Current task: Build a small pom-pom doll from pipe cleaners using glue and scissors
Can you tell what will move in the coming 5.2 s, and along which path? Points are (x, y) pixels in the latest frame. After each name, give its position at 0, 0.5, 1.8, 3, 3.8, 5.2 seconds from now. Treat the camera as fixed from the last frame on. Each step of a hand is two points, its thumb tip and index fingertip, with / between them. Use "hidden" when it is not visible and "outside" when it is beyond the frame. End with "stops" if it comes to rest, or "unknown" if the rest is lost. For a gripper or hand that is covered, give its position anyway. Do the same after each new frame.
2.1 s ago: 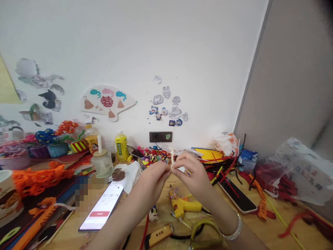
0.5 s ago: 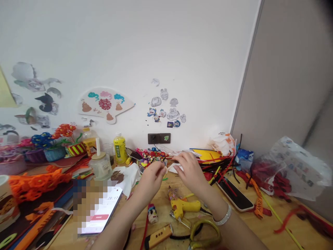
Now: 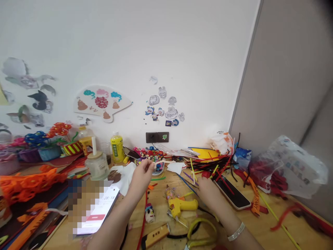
yellow hot glue gun: (182, 205) (182, 205) (182, 205) (182, 205) (180, 192) (175, 224)
large scissors with red and yellow handles: (197, 237) hidden (193, 182) outside outside outside
cream pipe cleaner piece: (158, 162) (160, 159) (179, 164) hidden hidden hidden
left hand: (155, 163)/(154, 169) (158, 162)/(156, 168) (182, 166)/(181, 173) (152, 201)/(152, 209) (148, 195)/(146, 204) (147, 197)/(145, 207)

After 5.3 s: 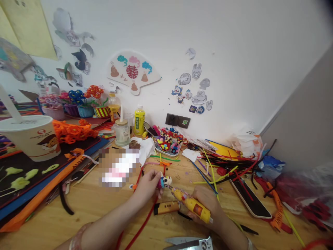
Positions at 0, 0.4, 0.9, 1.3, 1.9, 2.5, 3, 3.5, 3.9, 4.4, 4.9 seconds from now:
small pom-pom doll: (164, 183) (163, 181) (168, 188) (172, 200) (171, 193) (174, 185) (176, 186) (177, 187) stops
yellow hot glue gun: (194, 206) (194, 204) (193, 178) stops
cream pipe cleaner piece: hidden hidden (167, 178) (173, 186) (176, 177) (193, 175) (185, 180) (183, 182) (183, 182) (182, 183) hidden
left hand: (164, 172)/(161, 179) (164, 170)/(160, 177) (170, 175)/(165, 182) (176, 183)/(171, 190) (173, 178)/(170, 186) (175, 183)/(176, 175) (178, 194)/(176, 177) (179, 197)/(176, 179) stops
right hand: (188, 213)/(191, 206) (189, 211)/(193, 205) (190, 182)/(191, 176) (182, 182)/(179, 178) (175, 175)/(178, 176) (194, 173)/(194, 175) (186, 178)/(187, 183) (184, 182)/(184, 188) stops

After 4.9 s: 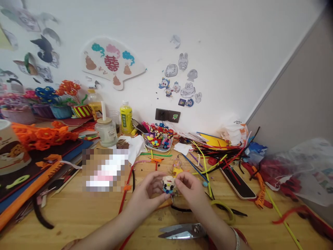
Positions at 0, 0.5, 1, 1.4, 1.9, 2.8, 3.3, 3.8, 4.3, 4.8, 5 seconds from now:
left hand: (171, 195)/(167, 177) (170, 198)/(167, 181) (169, 193)/(163, 179) (171, 195)/(164, 183) (171, 194)/(165, 183) (169, 193)/(165, 179) (170, 194)/(163, 184) (168, 192)/(164, 179) (167, 192)/(167, 175) stops
right hand: (175, 179)/(176, 184) (175, 180)/(177, 186) (176, 181)/(175, 190) (175, 181)/(174, 192) (174, 182)/(176, 193) (174, 181)/(176, 192) (173, 182)/(175, 193) (174, 182)/(175, 193) (174, 182)/(173, 189) stops

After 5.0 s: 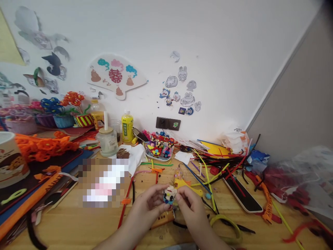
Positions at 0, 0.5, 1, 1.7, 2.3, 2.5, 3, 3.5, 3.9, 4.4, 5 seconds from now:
left hand: (171, 207)/(169, 189) (169, 201)/(165, 183) (171, 204)/(167, 185) (169, 201)/(164, 183) (170, 202)/(164, 186) (172, 206)/(167, 189) (169, 207)/(169, 190) stops
right hand: (176, 195)/(176, 203) (176, 197)/(172, 185) (176, 198)/(172, 188) (175, 202)/(170, 187) (169, 212)/(171, 184) (178, 206)/(176, 190) (177, 197)/(174, 202) (177, 196)/(175, 200) (177, 195)/(175, 201) stops

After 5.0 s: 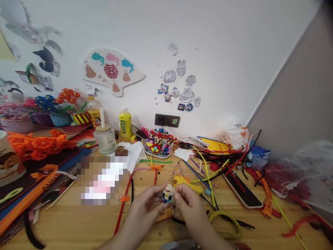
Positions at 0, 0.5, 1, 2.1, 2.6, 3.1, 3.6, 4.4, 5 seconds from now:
right hand: (173, 191)/(174, 199) (175, 192)/(174, 198) (177, 192)/(174, 197) (176, 193)/(174, 198) (175, 191)/(174, 196) (175, 192)/(176, 205) stops

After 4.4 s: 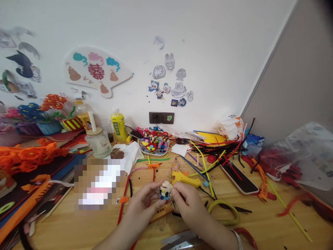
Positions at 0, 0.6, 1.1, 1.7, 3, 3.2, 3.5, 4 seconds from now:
left hand: (166, 201)/(164, 185) (166, 197)/(163, 182) (166, 199)/(163, 177) (166, 203)/(164, 185) (166, 197)/(159, 185) (167, 199)/(161, 187) stops

